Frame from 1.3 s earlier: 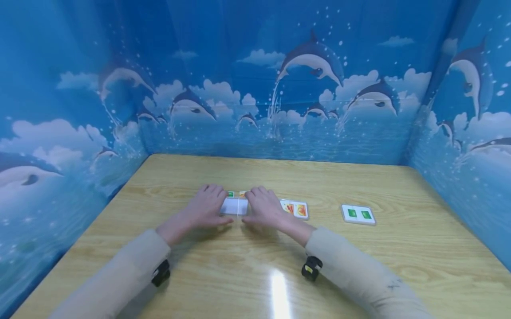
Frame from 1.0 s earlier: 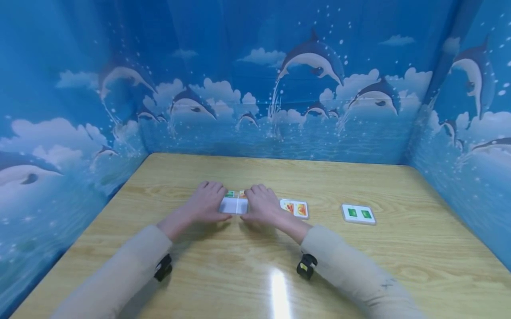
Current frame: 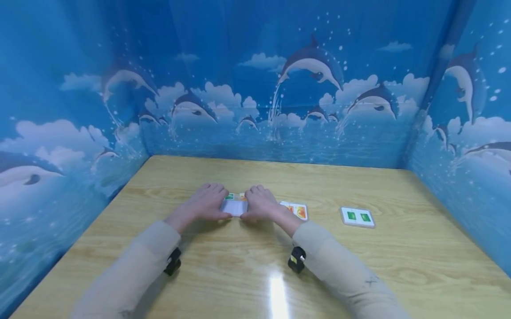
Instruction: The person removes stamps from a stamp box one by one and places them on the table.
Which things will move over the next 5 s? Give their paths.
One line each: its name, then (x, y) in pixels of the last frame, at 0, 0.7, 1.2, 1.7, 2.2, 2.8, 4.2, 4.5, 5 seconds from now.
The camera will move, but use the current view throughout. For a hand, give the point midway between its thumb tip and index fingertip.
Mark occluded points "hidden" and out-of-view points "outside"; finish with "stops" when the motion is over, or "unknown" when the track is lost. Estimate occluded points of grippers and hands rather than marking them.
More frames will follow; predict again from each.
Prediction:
left hand: (229, 206) (230, 207) (231, 207) (229, 208) (229, 209) (229, 208) (233, 201) (235, 200) (246, 203)
right hand: (243, 208) (243, 209) (243, 209) (241, 209) (241, 209) (241, 210) (242, 204) (250, 201) (269, 201)

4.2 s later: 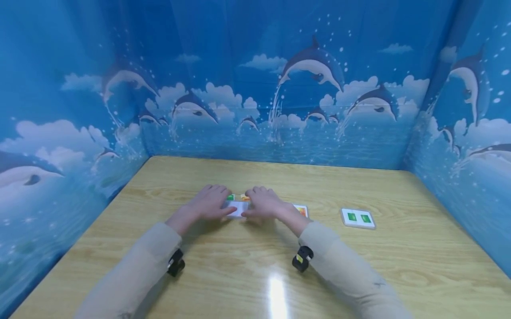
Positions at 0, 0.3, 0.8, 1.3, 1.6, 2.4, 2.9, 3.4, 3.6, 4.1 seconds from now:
left hand: (233, 202) (236, 200) (246, 204) (260, 206) (264, 206) (276, 206) (283, 211) stops
right hand: (243, 204) (250, 202) (269, 202) (288, 202) (296, 203) (303, 207) (301, 209) (299, 211) stops

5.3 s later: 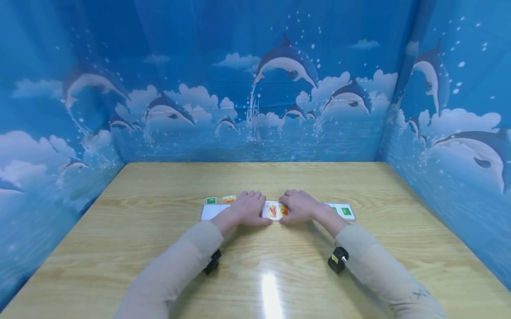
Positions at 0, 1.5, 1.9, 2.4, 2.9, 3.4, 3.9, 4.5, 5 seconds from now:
clear plastic box lid: (276, 210) (278, 208) (280, 213) (283, 222) (281, 235) (279, 238) stops
right hand: (279, 213) (284, 208) (288, 212) (289, 222) (286, 236) (284, 241) (280, 244) (286, 216) (288, 201)

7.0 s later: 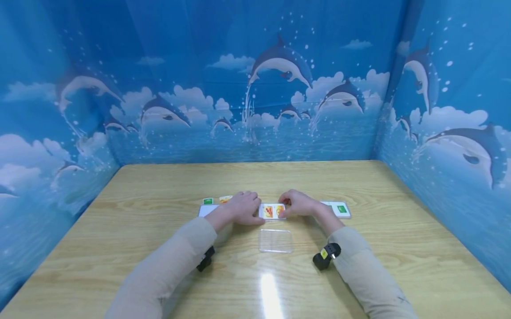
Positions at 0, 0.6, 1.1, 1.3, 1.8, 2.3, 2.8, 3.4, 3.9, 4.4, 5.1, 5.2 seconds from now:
orange and yellow stamp: (280, 210) (281, 209) (281, 208) (281, 209) (281, 207) (281, 206) (282, 206) (283, 206) (283, 197) (281, 192) (279, 196) (278, 196)
right hand: (278, 210) (278, 209) (279, 208) (279, 208) (280, 208) (280, 207) (281, 205) (286, 204) (288, 194) stops

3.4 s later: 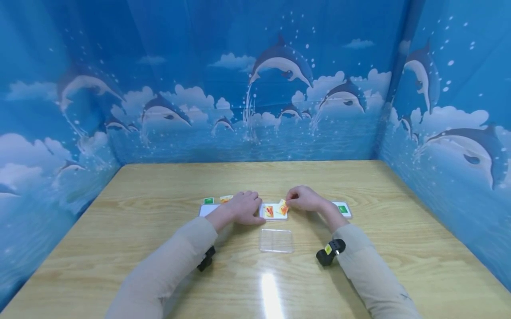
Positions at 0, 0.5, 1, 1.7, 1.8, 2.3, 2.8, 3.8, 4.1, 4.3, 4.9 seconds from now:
orange and yellow stamp: (283, 206) (283, 197) (281, 193) (279, 196) stops
right hand: (286, 204) (288, 194) (286, 192) (285, 195) (285, 195) (284, 196) (285, 193) (269, 204) (268, 208) stops

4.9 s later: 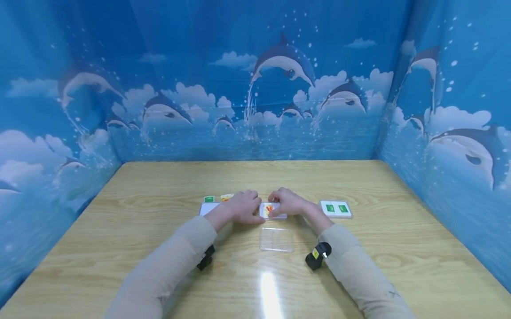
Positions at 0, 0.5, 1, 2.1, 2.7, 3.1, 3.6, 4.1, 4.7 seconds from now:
orange and yellow stamp: (269, 209) (269, 207) (268, 207) (269, 208) (271, 208) (272, 208) (273, 201) (273, 190) (266, 186)
right hand: (268, 209) (268, 208) (267, 208) (271, 205) (273, 206) (276, 205) (279, 198) (279, 189) (272, 185)

